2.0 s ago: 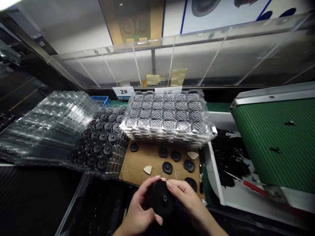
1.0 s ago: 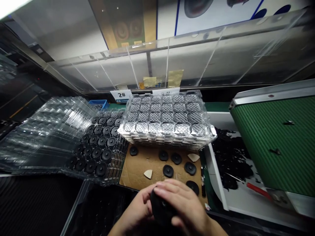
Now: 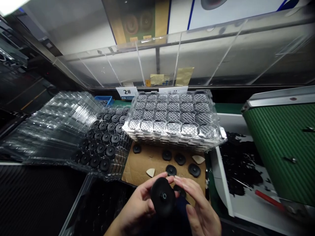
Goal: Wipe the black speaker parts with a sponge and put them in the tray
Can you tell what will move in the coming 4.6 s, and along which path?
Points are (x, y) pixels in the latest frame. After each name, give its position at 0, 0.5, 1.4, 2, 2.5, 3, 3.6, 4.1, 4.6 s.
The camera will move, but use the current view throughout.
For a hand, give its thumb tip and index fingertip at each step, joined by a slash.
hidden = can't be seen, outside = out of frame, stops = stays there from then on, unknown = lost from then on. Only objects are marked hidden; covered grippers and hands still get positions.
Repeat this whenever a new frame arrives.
black oval speaker part: (163, 197) (149, 184) (119, 175) (124, 195) (130, 186) (146, 185) (142, 181) (144, 187) hidden
beige triangular sponge: (151, 172) (148, 172) (145, 172) (110, 214) (110, 193) (136, 179) (154, 169) (137, 166) (117, 172)
left hand: (157, 205)/(165, 174) (143, 190)/(149, 169) (109, 176)/(117, 166) (121, 201)/(126, 180) (132, 199)/(135, 175) (144, 167)/(156, 178) (142, 173)/(151, 166) (151, 180)/(156, 174) unknown
right hand: (191, 206)/(182, 186) (178, 207)/(169, 195) (145, 175)/(146, 171) (123, 208)/(111, 205) (135, 197)/(123, 190) (138, 179)/(132, 178) (164, 170)/(157, 166) (146, 175)/(137, 177) (144, 177)/(133, 175)

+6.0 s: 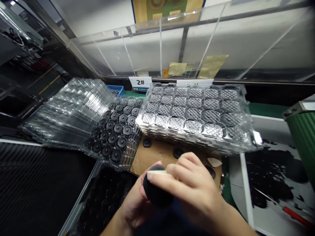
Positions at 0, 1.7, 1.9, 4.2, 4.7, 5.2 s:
black oval speaker part: hidden hidden (150, 166) (148, 183) stops
beige triangular sponge: (157, 173) (144, 163) (163, 196) (174, 172) (135, 179) (157, 170)
right hand: (174, 177)/(158, 170) (164, 169)/(150, 164) (170, 183)/(161, 176) (177, 167)/(172, 165) (147, 180)/(138, 176) (167, 174)/(154, 170)

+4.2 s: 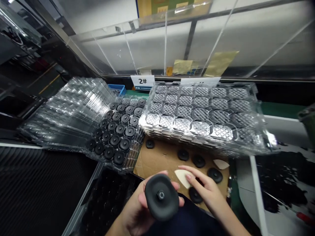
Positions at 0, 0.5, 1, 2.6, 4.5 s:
black oval speaker part: (161, 197) (160, 196) (159, 195) hidden (174, 222)
beige triangular sponge: (184, 178) (143, 189) (169, 178) (166, 162) (165, 163)
right hand: (188, 173)/(181, 170) (162, 195)/(149, 189) (182, 186)/(166, 181) (169, 163)/(160, 163) outside/(177, 201)

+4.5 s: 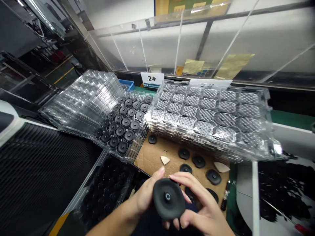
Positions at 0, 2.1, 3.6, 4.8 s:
black oval speaker part: (168, 198) (172, 181) (154, 153) (154, 153)
beige triangular sponge: (165, 160) (165, 160) (165, 160) (169, 154)
black oval speaker part: hidden hidden (162, 163) (174, 173)
left hand: (160, 167)/(185, 202) (171, 173)/(168, 167) (155, 162)/(158, 152) (182, 172)/(182, 162)

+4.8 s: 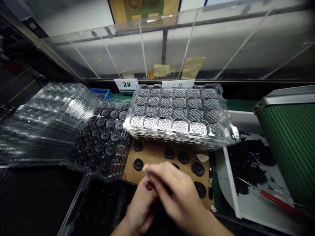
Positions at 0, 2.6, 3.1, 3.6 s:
beige triangular sponge: (146, 168) (142, 182) (152, 185) hidden
black oval speaker part: (154, 188) (152, 200) (156, 200) (151, 208)
left hand: (160, 186)/(161, 172) (144, 205)/(154, 173) (151, 203)/(160, 178) (145, 205)/(158, 178)
right hand: (161, 180)/(151, 172) (164, 188)/(148, 182) (172, 192)/(153, 189) (161, 192)/(147, 188)

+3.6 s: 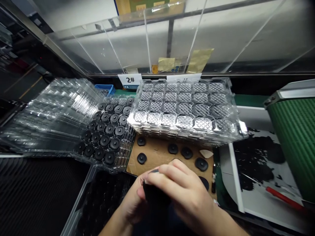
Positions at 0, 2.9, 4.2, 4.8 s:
beige triangular sponge: hidden (188, 211) (152, 166) (159, 158)
black oval speaker part: (156, 195) (161, 191) (154, 194) (144, 180)
left hand: (150, 191)/(162, 169) (148, 202)/(159, 171) (139, 198)/(156, 176) (127, 172)/(145, 160)
right hand: (165, 180)/(151, 176) (193, 208)/(182, 203) (161, 165)/(152, 163) (165, 158)/(164, 156)

